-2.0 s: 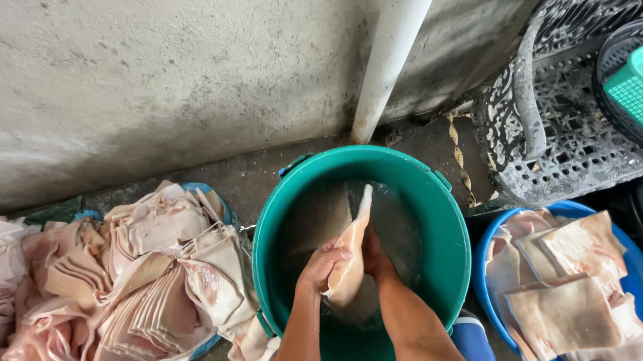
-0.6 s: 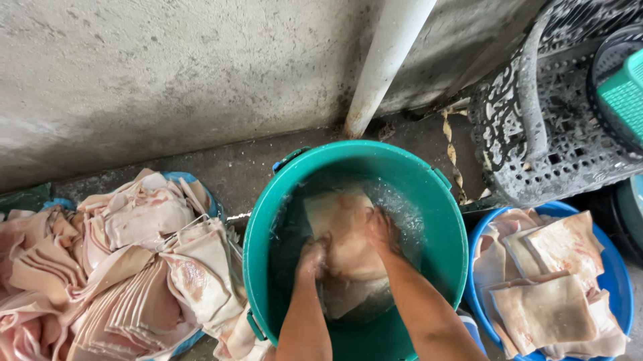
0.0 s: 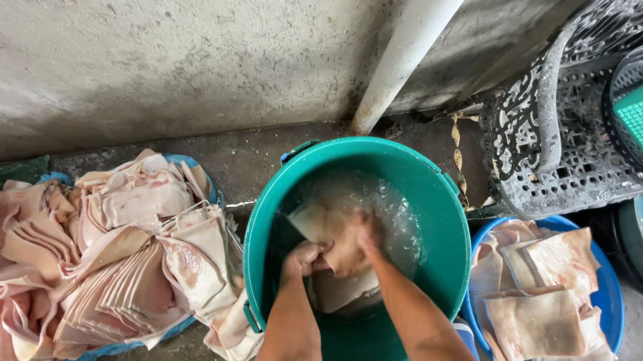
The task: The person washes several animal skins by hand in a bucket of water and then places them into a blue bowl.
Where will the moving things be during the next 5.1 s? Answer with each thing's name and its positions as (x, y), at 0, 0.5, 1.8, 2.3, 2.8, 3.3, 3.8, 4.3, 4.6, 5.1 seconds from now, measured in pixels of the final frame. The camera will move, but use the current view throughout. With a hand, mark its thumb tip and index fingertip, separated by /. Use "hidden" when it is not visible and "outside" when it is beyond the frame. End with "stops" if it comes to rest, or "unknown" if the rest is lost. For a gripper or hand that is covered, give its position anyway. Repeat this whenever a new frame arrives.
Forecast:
stack of pale animal skins: (336, 244) (344, 257) (337, 215) (328, 222) (339, 236) (324, 206) (320, 216) (329, 226) (332, 235) (320, 191)
left hand: (331, 241)/(335, 242) (327, 242)/(324, 239) (316, 248)/(320, 250) (303, 238)/(311, 234) (325, 225)/(318, 216) (319, 203)/(309, 189) (308, 206)/(297, 196) (315, 223)/(305, 224) (323, 222)/(315, 211) (319, 201)/(310, 192)
right hand: (347, 224)/(353, 223) (353, 235)/(356, 238) (370, 217)/(367, 212) (342, 203)/(353, 188) (367, 253)/(380, 239) (334, 265)/(343, 252) (333, 250)/(339, 236) (356, 232)/(359, 217) (348, 255)/(356, 242) (305, 268)/(302, 251)

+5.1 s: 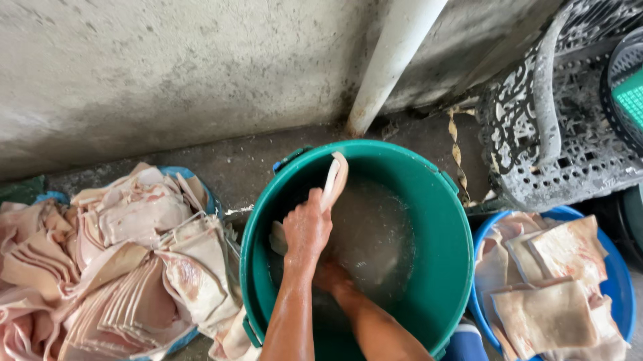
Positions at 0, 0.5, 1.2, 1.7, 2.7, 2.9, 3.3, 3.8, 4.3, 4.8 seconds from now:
stack of pale animal skins: (331, 196) (331, 195) (331, 215) (323, 241) (339, 269) (342, 278) (335, 281) (334, 271) (334, 248) (334, 258)
small pale animal skin piece: hidden hidden (365, 245) (379, 218) (344, 222) (346, 239) (341, 246) (338, 200) (335, 240) hidden
left hand: (329, 206)/(320, 197) (323, 202)/(317, 190) (321, 209)/(304, 196) (297, 231)/(281, 224) (306, 220)/(327, 228) (312, 222)/(332, 229) (342, 246)/(336, 238) (308, 204)/(320, 204) (325, 235)/(302, 221) (315, 237)/(305, 236)
right hand: (316, 272)/(313, 255) (321, 260)/(313, 246) (377, 249)/(383, 238) (389, 219)/(381, 197) (339, 218)/(347, 204) (328, 226)/(330, 214) (319, 215)/(326, 201) (353, 195)/(350, 194) (342, 231)/(348, 226) (358, 256)/(357, 257)

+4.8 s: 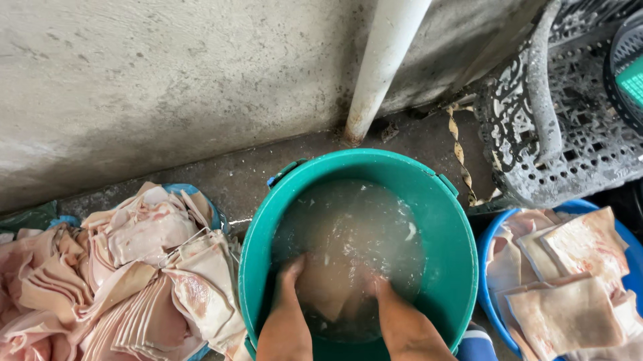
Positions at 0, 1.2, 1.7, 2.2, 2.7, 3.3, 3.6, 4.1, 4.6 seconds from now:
stack of pale animal skins: (334, 271) (338, 241) (341, 240) (343, 240) (342, 240) (342, 240) (340, 241) (341, 246) (336, 252)
left hand: (313, 250)/(303, 249) (315, 267)/(302, 244) (320, 264)/(307, 240) (319, 263)/(308, 239) (318, 263)/(307, 239) (319, 265)/(309, 242) (318, 264)/(307, 243) (318, 273)/(304, 249) (316, 280)/(297, 258)
right hand: (358, 267)/(358, 268) (356, 258)/(358, 236) (358, 251)/(358, 235) (361, 250)/(360, 235) (361, 251)/(362, 236) (361, 251)/(361, 236) (360, 251)/(360, 235) (361, 255)/(361, 239) (361, 268)/(362, 249)

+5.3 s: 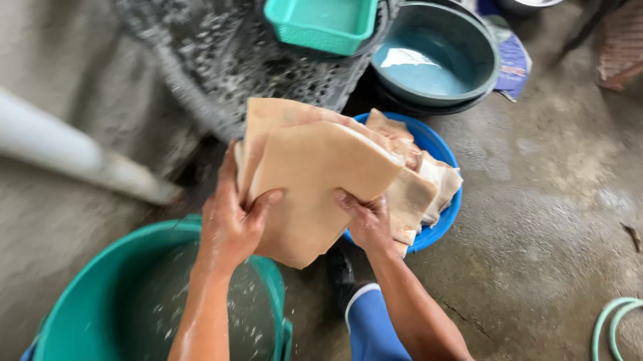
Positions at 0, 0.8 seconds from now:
stack of pale animal skins: (309, 180) (376, 198)
left hand: (274, 195)/(231, 150) (347, 184)/(330, 165)
right hand: (338, 194)/(340, 178) (373, 192)/(389, 182)

